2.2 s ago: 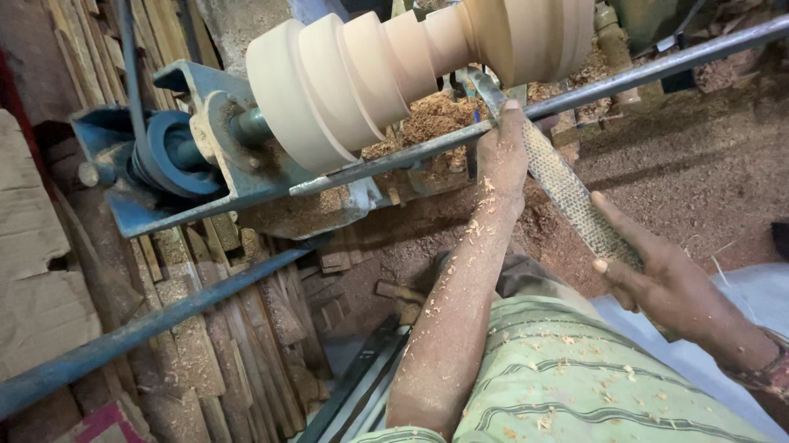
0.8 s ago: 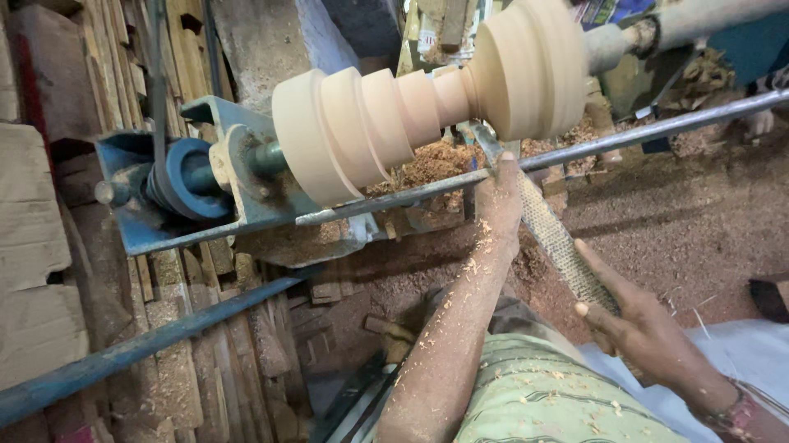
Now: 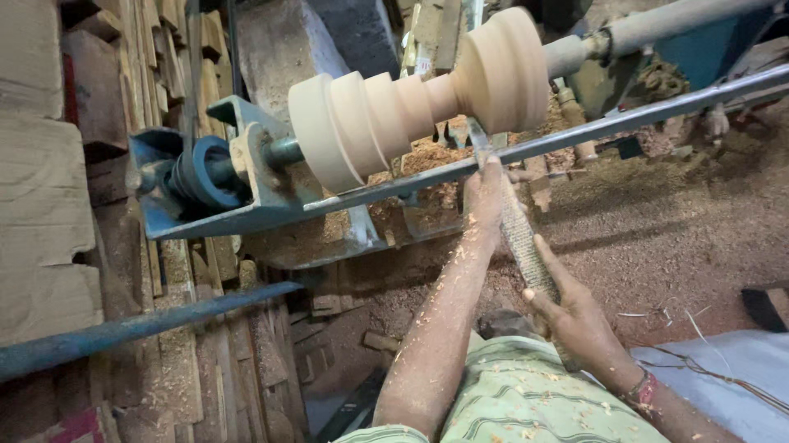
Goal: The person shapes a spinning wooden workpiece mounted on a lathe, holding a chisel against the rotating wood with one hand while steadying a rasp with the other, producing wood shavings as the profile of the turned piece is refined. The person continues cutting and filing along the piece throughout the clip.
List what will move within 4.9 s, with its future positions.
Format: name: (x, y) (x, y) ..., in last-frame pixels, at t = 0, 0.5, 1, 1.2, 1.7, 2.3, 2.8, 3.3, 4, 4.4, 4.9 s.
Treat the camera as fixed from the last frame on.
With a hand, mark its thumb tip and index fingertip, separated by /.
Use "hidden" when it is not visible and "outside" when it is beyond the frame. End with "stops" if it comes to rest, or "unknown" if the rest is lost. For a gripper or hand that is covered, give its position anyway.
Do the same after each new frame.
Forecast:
metal rasp with chisel tip: (520, 240) (520, 235) (522, 230) (525, 229) (528, 228) (527, 225) (526, 226) (530, 224) (537, 217) (544, 201) (547, 201)
left hand: (493, 157)/(511, 179) (495, 157)/(510, 175) (495, 156)/(513, 178) (495, 154)/(513, 175) (493, 154)/(516, 176) (495, 154)/(518, 177) (495, 155)/(518, 179) (494, 154)/(519, 173) (503, 158)/(520, 171) (499, 149)/(526, 163) (501, 149)/(525, 160)
right hand: (523, 296)/(540, 239) (526, 295)/(540, 233) (532, 293)/(546, 235) (536, 291)/(549, 233) (545, 295)/(552, 237) (546, 286)/(550, 225) (540, 291)/(546, 229) (546, 289)/(548, 224) (562, 283)/(565, 225) (575, 261)/(568, 195) (584, 264)/(578, 208)

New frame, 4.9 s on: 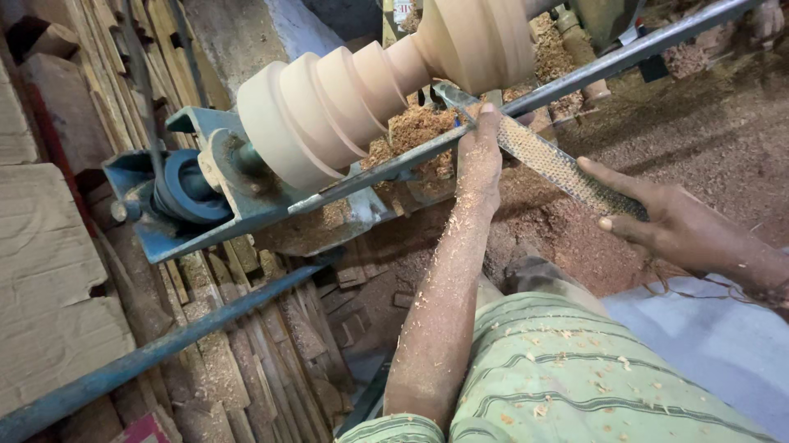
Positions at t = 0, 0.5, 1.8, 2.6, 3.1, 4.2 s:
metal rasp with chisel tip: (549, 161) (547, 162) (496, 248) (449, 240) (446, 240) (439, 244)
left hand: (489, 109)/(521, 114) (490, 109)/(505, 112) (489, 183)/(510, 192) (472, 161)/(485, 178) stops
right hand: (595, 228)/(585, 164) (595, 234)/(586, 172) (488, 309)/(513, 265) (415, 292)/(462, 249) (413, 290)/(462, 246) (407, 288)/(456, 246)

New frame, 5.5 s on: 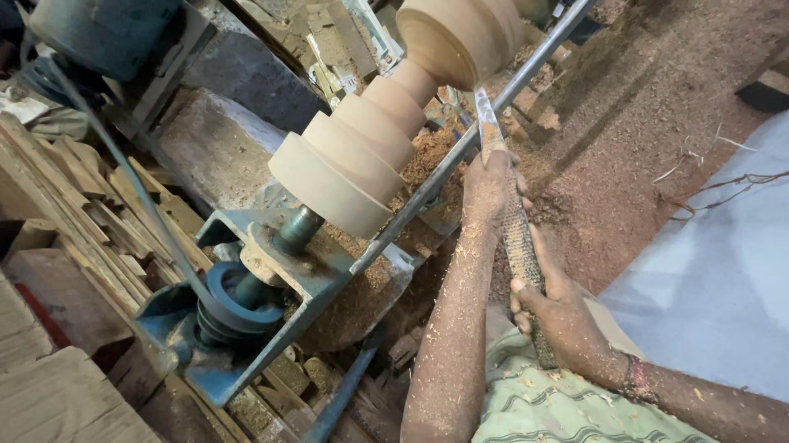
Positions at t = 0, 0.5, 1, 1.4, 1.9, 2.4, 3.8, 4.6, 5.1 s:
metal rasp with chisel tip: (515, 228) (522, 228) (531, 222) (532, 226) (529, 224) (531, 223) (561, 203) (538, 218) (549, 216)
left hand: (500, 148)/(515, 159) (503, 149)/(516, 159) (498, 141)/(514, 150) (509, 148)/(522, 155) (503, 142)/(517, 154) (506, 145)/(519, 154) (507, 126)/(520, 129) (505, 138)/(517, 148) (504, 134)/(522, 140)
right hand: (509, 282)/(532, 229) (517, 281)/(537, 218) (534, 271)/(541, 214) (533, 282)/(543, 224) (528, 277)/(542, 221) (529, 275)/(542, 215) (567, 247)/(566, 185) (541, 269)/(546, 211) (559, 262)/(560, 202)

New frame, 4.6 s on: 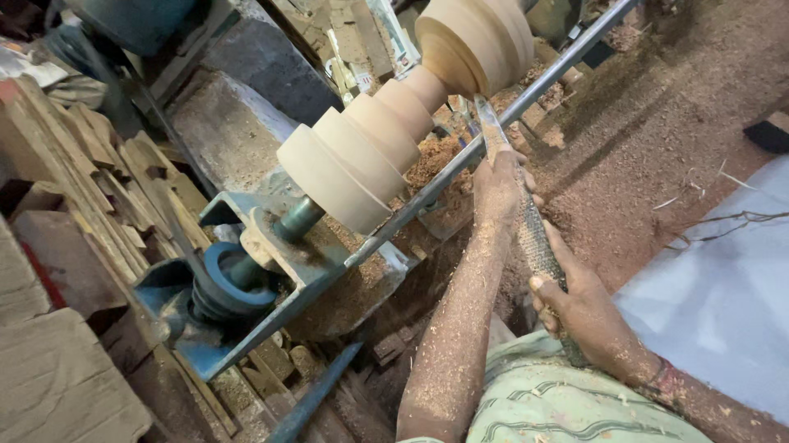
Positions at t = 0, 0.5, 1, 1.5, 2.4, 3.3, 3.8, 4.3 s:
metal rasp with chisel tip: (531, 231) (543, 231) (529, 233) (531, 228) (539, 236) (551, 222) (531, 228) (541, 224)
left hand: (508, 151)/(519, 161) (508, 147)/(525, 154) (513, 157)/(522, 161) (506, 147)/(521, 156) (509, 152)/(525, 160) (508, 135)/(524, 140) (508, 150)/(521, 156) (505, 142)/(524, 153)
right hand: (529, 281)/(541, 225) (547, 276)/(556, 219) (527, 287)/(541, 227) (527, 279)/(545, 221) (534, 285)/(549, 226) (552, 269)/(561, 207) (529, 282)/(543, 221) (542, 273)/(557, 214)

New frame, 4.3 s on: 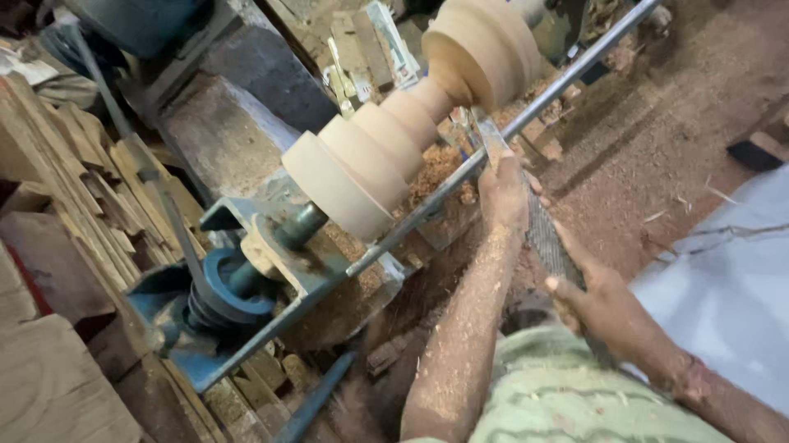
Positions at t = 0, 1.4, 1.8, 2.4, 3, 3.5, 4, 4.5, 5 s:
metal rasp with chisel tip: (544, 235) (533, 235) (549, 231) (535, 251) (510, 249) (512, 246) (517, 243) (520, 240) (526, 248)
left hand: (508, 153)/(526, 164) (508, 155)/(521, 163) (510, 149)/(526, 158) (515, 166)/(527, 176) (504, 167)/(516, 181) (508, 170)/(517, 176) (504, 162)/(516, 175) stops
right hand: (545, 284)/(559, 226) (529, 284)/(545, 228) (556, 281)/(567, 218) (537, 306)/(546, 246) (502, 301)/(526, 247) (505, 296)/(531, 242) (509, 292)/(532, 239) (515, 290)/(537, 235) (523, 296)/(540, 242)

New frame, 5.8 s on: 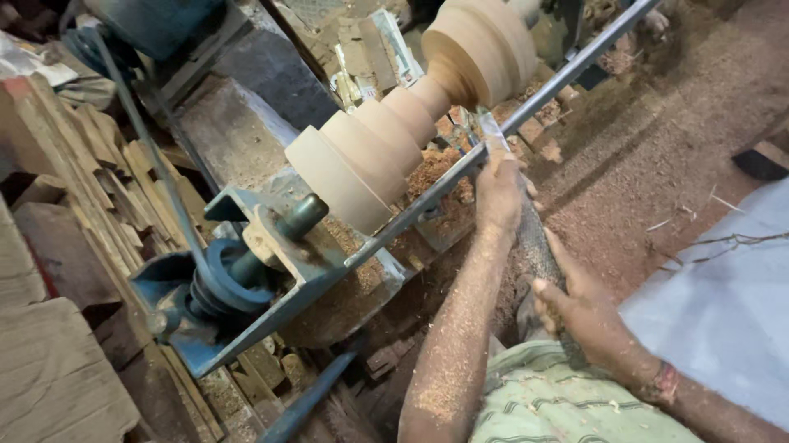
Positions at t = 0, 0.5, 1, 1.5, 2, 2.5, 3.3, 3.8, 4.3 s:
metal rasp with chisel tip: (531, 236) (523, 233) (533, 228) (548, 222) (534, 229) (511, 237) (515, 236) (546, 223) (527, 232)
right hand: (530, 282)/(545, 229) (519, 281)/(535, 227) (530, 275)/(537, 218) (558, 267)/(561, 212) (536, 273)/(548, 219) (509, 287)/(525, 233) (510, 277)/(524, 228) (552, 262)/(555, 208) (532, 277)/(540, 223)

